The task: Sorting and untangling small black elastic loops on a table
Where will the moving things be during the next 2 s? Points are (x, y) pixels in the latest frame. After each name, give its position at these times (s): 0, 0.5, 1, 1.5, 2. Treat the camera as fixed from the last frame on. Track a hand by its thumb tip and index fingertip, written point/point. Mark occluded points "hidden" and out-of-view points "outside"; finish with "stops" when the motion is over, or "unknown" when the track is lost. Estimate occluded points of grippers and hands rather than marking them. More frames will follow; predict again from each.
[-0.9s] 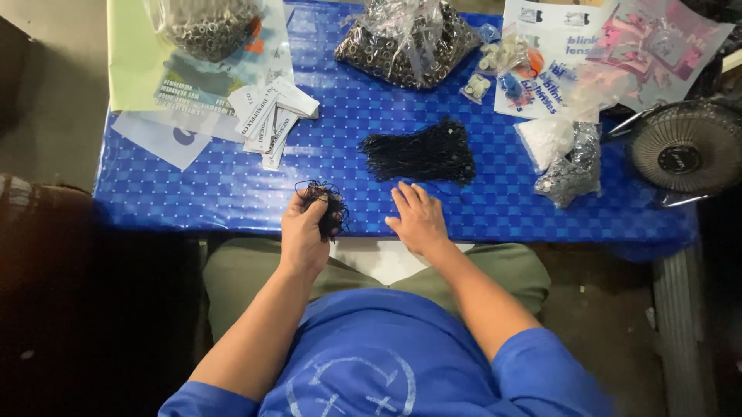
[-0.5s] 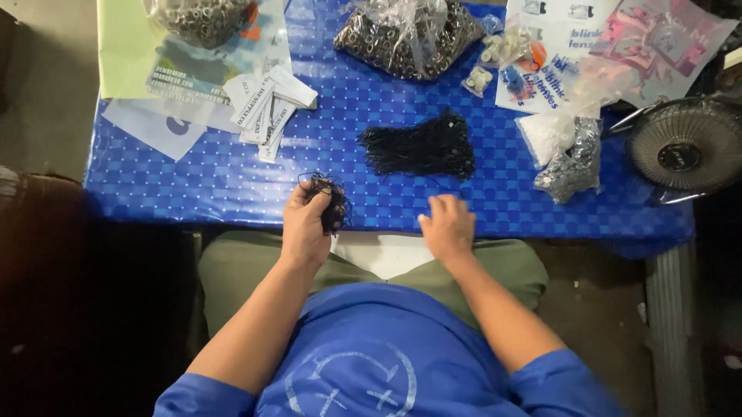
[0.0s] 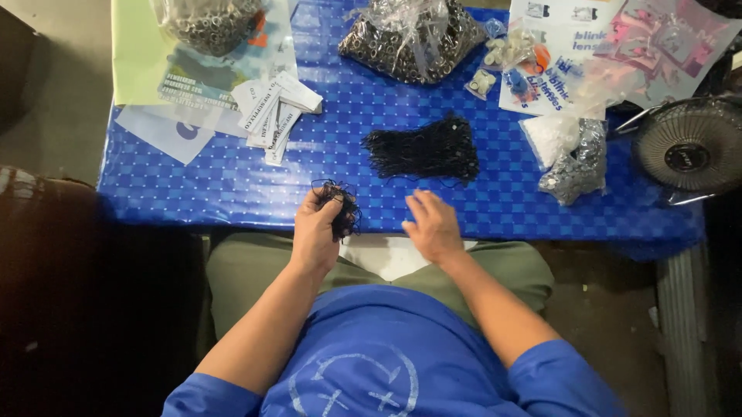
tangled clump of black elastic loops: (337, 211) (358, 217) (334, 208) (326, 200) (339, 207)
single black elastic loop: hidden hidden (372, 215) (392, 199) (422, 172)
left hand: (342, 199)/(334, 197) (359, 202)/(356, 195) (335, 192)/(330, 185) (328, 190)/(319, 183) (344, 204)/(341, 194)
right hand: (404, 221)/(408, 198) (377, 207)/(362, 193) (391, 225)/(385, 218) (428, 197)/(426, 204) (451, 159)/(448, 150)

